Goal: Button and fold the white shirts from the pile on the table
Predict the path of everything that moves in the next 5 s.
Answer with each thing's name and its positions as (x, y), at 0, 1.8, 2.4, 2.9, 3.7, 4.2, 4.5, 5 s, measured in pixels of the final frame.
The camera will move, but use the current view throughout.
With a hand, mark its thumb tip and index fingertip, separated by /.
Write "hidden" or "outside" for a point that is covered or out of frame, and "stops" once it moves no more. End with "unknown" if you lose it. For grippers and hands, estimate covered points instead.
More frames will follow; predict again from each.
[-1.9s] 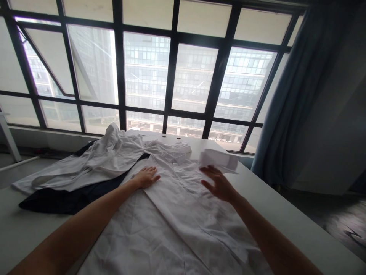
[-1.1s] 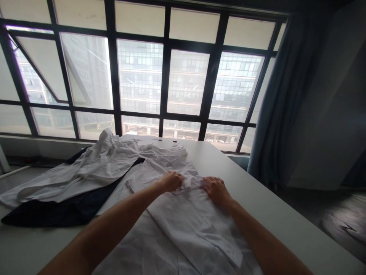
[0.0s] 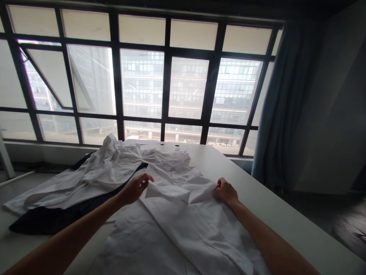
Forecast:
white long-sleeved shirt: (180, 218) (179, 223) (178, 225) (179, 224) (177, 220) (177, 214) (178, 199) (172, 200)
right hand: (220, 187)/(218, 185) (218, 190)/(212, 191) (214, 189)/(211, 190) (199, 191)/(202, 187) (196, 177)/(199, 175) (201, 170)/(202, 170) (204, 151)/(205, 152) (191, 173)/(193, 165)

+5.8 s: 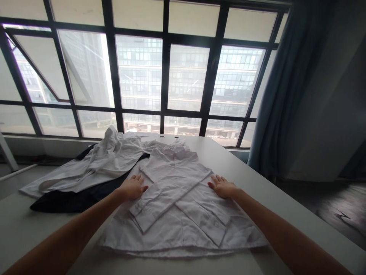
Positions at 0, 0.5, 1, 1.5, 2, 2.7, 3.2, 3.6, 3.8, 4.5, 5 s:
white long-sleeved shirt: (177, 197) (179, 201) (182, 201) (191, 202) (192, 204) (182, 202) (181, 202) (183, 205) (183, 205) (179, 201) (179, 201)
left hand: (147, 186)/(144, 179) (138, 195)/(136, 178) (148, 192)/(152, 183) (178, 205)/(181, 198) (183, 197)/(182, 195) (176, 225)/(185, 201) (174, 212)/(180, 201) (176, 247)/(184, 206) outside/(190, 221) (175, 171)/(173, 172) (170, 160)/(168, 162)
right hand: (208, 183)/(212, 177) (215, 190)/(215, 177) (214, 184)/(211, 178) (210, 185)/(208, 181) (209, 187)/(205, 185) (182, 191)/(184, 192) (191, 238)/(183, 232) (185, 201)/(183, 189) (191, 212)/(186, 196) (178, 200)/(176, 193) (176, 203)/(173, 189)

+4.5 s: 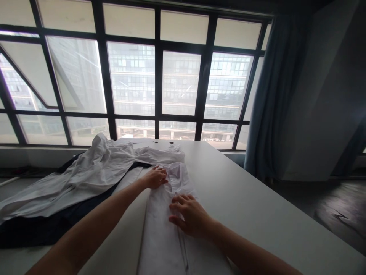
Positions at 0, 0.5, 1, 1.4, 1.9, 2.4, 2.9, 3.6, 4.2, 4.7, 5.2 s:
white long-sleeved shirt: (172, 218) (173, 217) (172, 218) (173, 215) (174, 216) (174, 214) (173, 216) (179, 225) (179, 225) (178, 225) (172, 205)
left hand: (168, 182)/(166, 183) (163, 169)/(161, 171) (159, 167)/(155, 169) (162, 163)/(159, 165) (169, 164)/(168, 165) (183, 167)/(180, 164) (193, 171)/(191, 168) (173, 185)/(175, 177) (158, 221)/(165, 202) (142, 256)/(166, 224) unknown
right hand: (169, 220)/(168, 210) (166, 224)/(164, 206) (167, 224)/(163, 206) (167, 225)/(164, 210) (168, 225)/(164, 211) (167, 226)/(168, 215) (168, 225)/(168, 212) (190, 196)/(184, 193) (191, 198)/(183, 191) (209, 233)/(191, 202) (188, 198)/(193, 210)

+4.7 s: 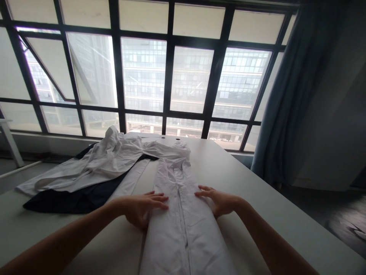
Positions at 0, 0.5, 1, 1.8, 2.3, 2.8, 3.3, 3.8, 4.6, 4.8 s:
white long-sleeved shirt: (180, 212) (176, 194) (178, 197) (177, 204) (177, 201) (176, 203) (174, 198) stops
right hand: (209, 221)/(194, 193) (191, 189)/(196, 200) (192, 187)/(197, 190) (195, 198)/(205, 207) (196, 179)/(196, 173) (195, 180)/(195, 173) (181, 192)/(182, 182) (180, 194)/(183, 182) (182, 176)/(185, 169) (181, 176)/(185, 169)

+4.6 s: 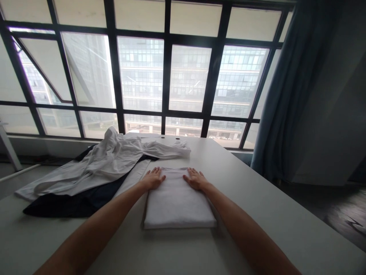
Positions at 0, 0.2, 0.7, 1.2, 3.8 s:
white long-sleeved shirt: (178, 197) (178, 197) (178, 197) (178, 197) (245, 175)
left hand: (165, 177)/(163, 170) (170, 183)/(170, 175) (175, 219)/(179, 200) (163, 189)/(162, 179) (139, 164)/(137, 167)
right hand: (183, 176)/(186, 169) (183, 176)/(186, 169) (180, 194)/(180, 184) (171, 217)/(169, 196) (223, 179)/(221, 179)

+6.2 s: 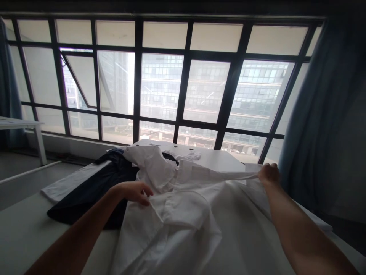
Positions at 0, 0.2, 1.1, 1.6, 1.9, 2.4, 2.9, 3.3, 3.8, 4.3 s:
white long-sleeved shirt: (174, 205) (176, 206) (196, 212) (208, 219) (224, 217) (222, 251) (222, 251) (207, 237) (208, 238) (214, 243)
left hand: (147, 206)/(152, 196) (150, 209)/(151, 202) (165, 198)/(157, 201) (165, 214)/(165, 210) (147, 203)/(148, 201) (183, 236)/(187, 216) (183, 260)/(191, 246) (189, 207)/(191, 202) (186, 202)/(184, 203) (185, 220)/(193, 212)
right hand: (261, 168)/(260, 167) (239, 173)/(239, 172) (220, 198)/(221, 204) (245, 200)/(242, 202) (307, 213)/(301, 215) (244, 225)/(238, 214) (235, 243)/(234, 241) (203, 204)/(194, 201) (203, 199)/(201, 200) (195, 219)/(206, 220)

